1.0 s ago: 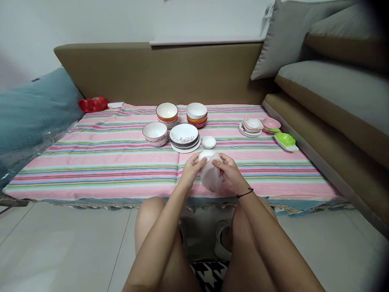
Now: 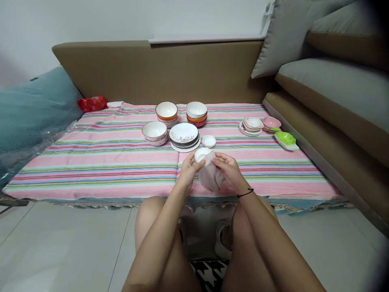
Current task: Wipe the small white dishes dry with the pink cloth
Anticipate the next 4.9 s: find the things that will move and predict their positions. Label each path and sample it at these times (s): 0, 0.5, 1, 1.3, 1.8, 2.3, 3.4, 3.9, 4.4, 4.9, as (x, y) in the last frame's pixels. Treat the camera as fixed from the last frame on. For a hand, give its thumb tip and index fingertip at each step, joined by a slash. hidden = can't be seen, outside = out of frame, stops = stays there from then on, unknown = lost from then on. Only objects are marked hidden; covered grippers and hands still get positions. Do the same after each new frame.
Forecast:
left hand: (207, 161)/(204, 152) (207, 159)/(207, 153) (207, 159)/(208, 153) (204, 156)/(206, 151) (202, 156)/(200, 154) (202, 157)/(202, 154) (207, 161)/(208, 159) (202, 157)/(203, 153) (206, 161)/(206, 156) (207, 161)/(205, 157)
right hand: (212, 160)/(211, 155) (214, 159)/(212, 161) (213, 160)/(211, 159) (215, 159)/(213, 157) (215, 159)/(214, 158) (214, 161)/(215, 162) (210, 165)/(211, 167) (215, 157)/(211, 159) (212, 159)/(212, 165) (210, 163)/(213, 166)

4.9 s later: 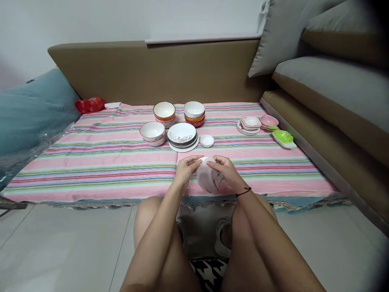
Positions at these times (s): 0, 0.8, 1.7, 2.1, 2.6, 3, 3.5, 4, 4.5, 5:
left hand: (204, 161)/(203, 157) (199, 157)/(200, 155) (204, 159)/(200, 161) (204, 162)/(202, 157) (202, 158)/(198, 160) (203, 160)/(203, 159) (203, 161)/(203, 161) (203, 162)/(201, 157) (197, 155)/(199, 155) (204, 162)/(201, 159)
right hand: (208, 162)/(211, 165) (212, 158)/(210, 156) (212, 157)/(209, 153) (209, 159)/(208, 159) (210, 159)/(207, 151) (211, 158)/(208, 151) (210, 157)/(207, 154) (206, 162)/(206, 151) (207, 159)/(208, 149) (206, 160)/(209, 147)

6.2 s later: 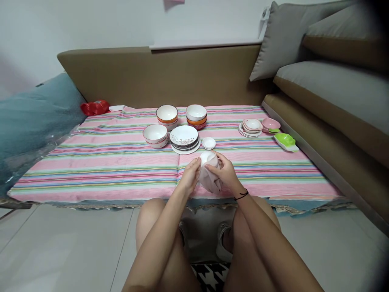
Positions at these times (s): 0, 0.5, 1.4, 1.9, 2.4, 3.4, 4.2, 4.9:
left hand: (204, 159)/(204, 162) (201, 157)/(203, 163) (209, 164)/(204, 167) (203, 159)/(203, 160) (206, 163)/(204, 162) (202, 157)/(201, 164) (196, 155)/(199, 156) (204, 159)/(204, 162)
right hand: (207, 165)/(210, 151) (206, 167)/(210, 150) (202, 169)/(209, 149) (215, 159)/(211, 149) (216, 158)/(213, 153) (202, 168)/(206, 149) (206, 164)/(207, 149) (209, 162)/(207, 149)

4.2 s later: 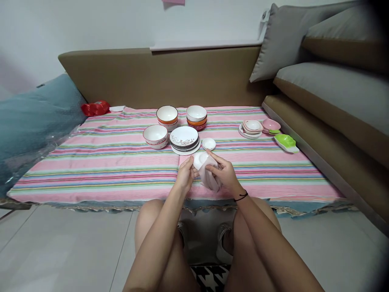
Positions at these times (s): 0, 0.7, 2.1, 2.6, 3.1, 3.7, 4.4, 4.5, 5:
small white dish: (202, 161) (207, 166) (206, 162) (213, 163) (219, 165) (217, 164) (213, 164) (213, 163) (214, 166)
pale pink cloth: (210, 175) (213, 176) (211, 178) (210, 173) (213, 174) (217, 175) (221, 164) (221, 166) (223, 170)
left hand: (196, 156)/(199, 157) (204, 160)/(204, 163) (204, 160)/(201, 167) (218, 172)/(220, 165) (222, 179)/(224, 173) (215, 167)/(214, 178) (210, 166)/(207, 177) (210, 166)/(207, 177) (212, 169)/(207, 180)
right hand: (207, 165)/(207, 150) (209, 163)/(207, 150) (203, 170)/(207, 151) (215, 157)/(209, 154) unknown

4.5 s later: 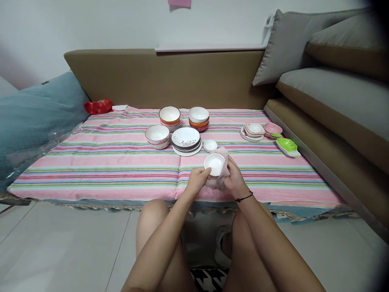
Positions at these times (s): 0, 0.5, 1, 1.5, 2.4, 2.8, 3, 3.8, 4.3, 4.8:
pale pink cloth: (223, 168) (225, 172) (220, 177) (217, 179) (216, 174) (217, 177) (217, 176) (218, 179) (217, 179) (214, 180)
left hand: (212, 168)/(209, 179) (214, 171)/(208, 181) (217, 167)/(212, 177) (216, 169)/(210, 158) (222, 175)/(217, 156) (223, 181)/(215, 153) (221, 179)/(214, 154) (218, 178)/(214, 156) (217, 178)/(211, 156) (211, 168)/(209, 166)
right hand: (223, 156)/(222, 153) (225, 155)/(215, 158) (225, 155)/(222, 162) (225, 154)/(221, 164) (227, 154)/(223, 160) (226, 154)/(220, 162) (223, 155)/(218, 160) (217, 159)/(222, 169) (216, 161)/(215, 162) (215, 162)/(215, 165)

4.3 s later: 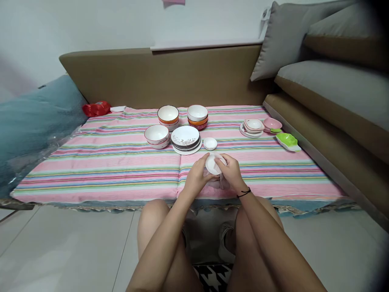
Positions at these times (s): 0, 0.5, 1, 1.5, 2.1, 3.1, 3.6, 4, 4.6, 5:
small white dish: (214, 165) (209, 166) (207, 168) (205, 167) (202, 167) (188, 160) (204, 168) (205, 170) stops
pale pink cloth: (218, 177) (214, 178) (213, 173) (211, 175) (210, 174) (205, 164) (205, 173) stops
left hand: (217, 175)/(211, 153) (211, 166)/(209, 164) (209, 168)/(207, 168) (202, 163)/(203, 169) (200, 160)/(199, 168) (191, 155)/(190, 160) (201, 166)/(202, 169) (202, 168)/(202, 172) (202, 159)/(201, 172) (205, 160)/(204, 171)
right hand: (216, 159)/(215, 160) (215, 160)/(215, 162) (212, 161)/(209, 158) (214, 161)/(210, 162) (212, 161)/(209, 163) (224, 157)/(228, 147) (207, 166)/(206, 165) (210, 163)/(208, 162) (210, 164)/(205, 159) (209, 165)/(209, 165)

